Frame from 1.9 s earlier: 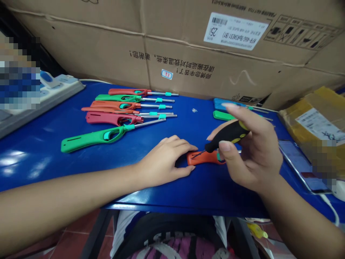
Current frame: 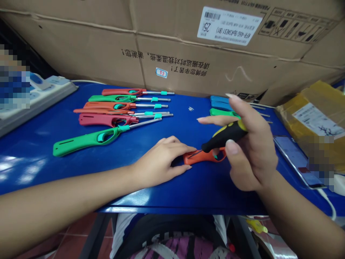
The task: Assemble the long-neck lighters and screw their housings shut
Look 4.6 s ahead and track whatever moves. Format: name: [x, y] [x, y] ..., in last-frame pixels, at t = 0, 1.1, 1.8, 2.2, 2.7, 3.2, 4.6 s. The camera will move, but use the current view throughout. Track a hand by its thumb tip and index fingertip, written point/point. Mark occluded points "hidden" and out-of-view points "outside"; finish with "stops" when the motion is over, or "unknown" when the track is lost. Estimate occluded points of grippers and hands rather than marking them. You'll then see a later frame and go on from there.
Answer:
orange long-neck lighter: [208, 156] [207, 157] [202, 156] [192, 160] [225, 147] [229, 149] [192, 142]
black and yellow screwdriver: [221, 138] [220, 142] [223, 144] [154, 158] [187, 231] hidden hidden
left hand: [189, 166]/[198, 154] [191, 168]/[197, 155] [192, 169]/[197, 156] [192, 167]/[195, 156] [188, 162]/[192, 155] [189, 162]/[192, 156] [176, 145]/[177, 132]
right hand: [220, 147]/[235, 101] [213, 147]/[222, 106] [210, 149]/[215, 120] [198, 158]/[179, 145] [189, 158]/[170, 145] [193, 158]/[173, 146] [232, 151]/[228, 145]

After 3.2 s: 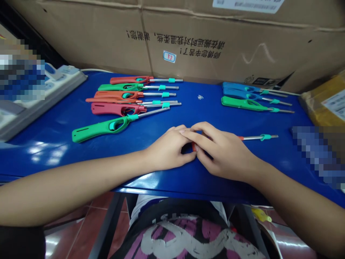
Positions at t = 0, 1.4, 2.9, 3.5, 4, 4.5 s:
orange long-neck lighter: [240, 139] [200, 132] [198, 124] [212, 140] [212, 147] [209, 146]
black and yellow screwdriver: hidden hidden hidden hidden [184, 196] [221, 208]
left hand: [197, 151]/[200, 145] [184, 134]/[185, 121] [190, 126]/[187, 122] [194, 140]/[202, 131] [185, 150]/[200, 134] [185, 148]/[197, 136]
right hand: [201, 148]/[182, 135] [243, 141]/[239, 135] [219, 131]/[216, 135] [186, 201]/[174, 195] [190, 219]/[184, 206] [208, 231]/[208, 228]

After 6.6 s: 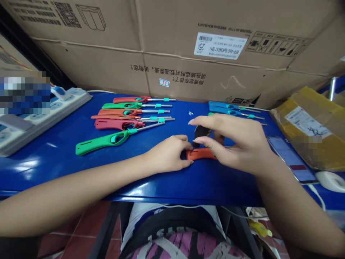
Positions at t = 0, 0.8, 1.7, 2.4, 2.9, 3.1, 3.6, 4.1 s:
black and yellow screwdriver: [201, 135] [205, 136] [207, 136] [205, 131] [207, 132] [205, 131] [205, 134] [204, 136]
right hand: [197, 138]/[190, 126] [207, 137]/[196, 124] [203, 140]/[198, 126] [209, 137]/[197, 115] [206, 134]/[202, 119] [209, 129]/[201, 116] [213, 134]/[195, 120] [206, 139]/[193, 123]

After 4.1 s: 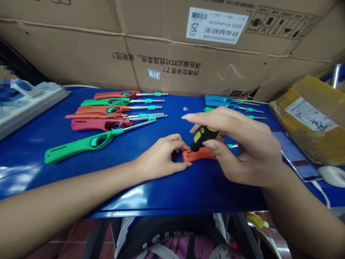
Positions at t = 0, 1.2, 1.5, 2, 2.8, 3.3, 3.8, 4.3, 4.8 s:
orange long-neck lighter: [205, 154] [204, 154] [200, 154] [212, 155] [206, 90] [225, 96] [222, 99] [224, 98] [225, 99]
black and yellow screwdriver: [201, 137] [200, 134] [213, 135] [232, 85] [224, 110] [225, 115] [225, 115] [229, 112] [231, 111]
left hand: [190, 163]/[191, 154] [190, 163]/[191, 153] [189, 163]/[189, 154] [190, 158]/[193, 150] [187, 94]/[180, 94] [215, 99]/[212, 93] [211, 100]/[208, 95] [216, 104]/[215, 99] unknown
right hand: [204, 140]/[186, 120] [200, 140]/[188, 111] [201, 139]/[198, 128] [217, 89]/[216, 85] [212, 111]/[211, 103] [217, 117]/[211, 107] [217, 118]/[211, 107] [222, 113]/[218, 109] unknown

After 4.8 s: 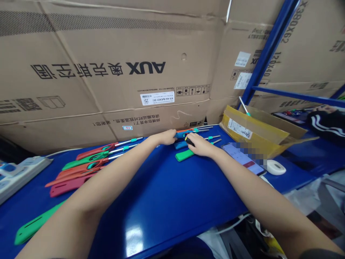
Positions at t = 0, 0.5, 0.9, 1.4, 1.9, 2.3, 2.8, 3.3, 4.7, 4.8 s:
black and yellow screwdriver: [187, 141] [187, 141] [162, 186] [174, 187] [184, 156] [191, 148] stops
blue long-neck lighter body: [164, 142] [146, 150] [142, 173] [143, 180] [149, 189] [150, 189] [149, 189] [150, 186] [153, 181] [153, 181]
teal lighter trigger: hidden [154, 147] [157, 170] [159, 179] [164, 189] [165, 186] [166, 185] [166, 183] [164, 179] [164, 179]

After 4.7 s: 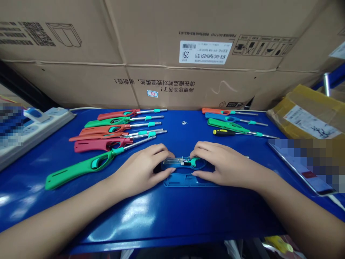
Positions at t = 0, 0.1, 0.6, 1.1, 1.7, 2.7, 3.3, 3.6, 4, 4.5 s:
blue long-neck lighter body: [183, 163] [183, 164] [184, 162] [183, 158] [181, 153] [181, 153] [185, 138] stops
clear lighter fuel tank: [174, 161] [173, 162] [175, 165] [173, 162] [176, 168] [172, 159] [176, 159] stops
metal lighter neck with wires and teal collar: [246, 158] [246, 158] [241, 158] [201, 158] [208, 167] [208, 159] [220, 159] [217, 160] [209, 160] [210, 158]
teal lighter trigger: [193, 163] [194, 163] [197, 164] [198, 158] [204, 165] hidden [204, 162] [202, 160] [194, 159] [194, 154]
left hand: [173, 169]/[176, 161] [173, 169]/[174, 162] [172, 171]/[175, 165] [171, 166]/[176, 162] [176, 174]/[179, 162] [169, 160]/[174, 156] [173, 163]/[177, 143] [178, 177]/[184, 163] [176, 185]/[181, 173] [177, 189]/[176, 176]
right hand: [195, 172]/[192, 163] [195, 173]/[193, 164] [195, 173]/[195, 164] [198, 162]/[193, 159] [203, 168]/[198, 169] [197, 161]/[195, 163] [212, 159]/[209, 158] [210, 165]/[209, 164] [198, 162]/[201, 164] [198, 160]/[203, 159]

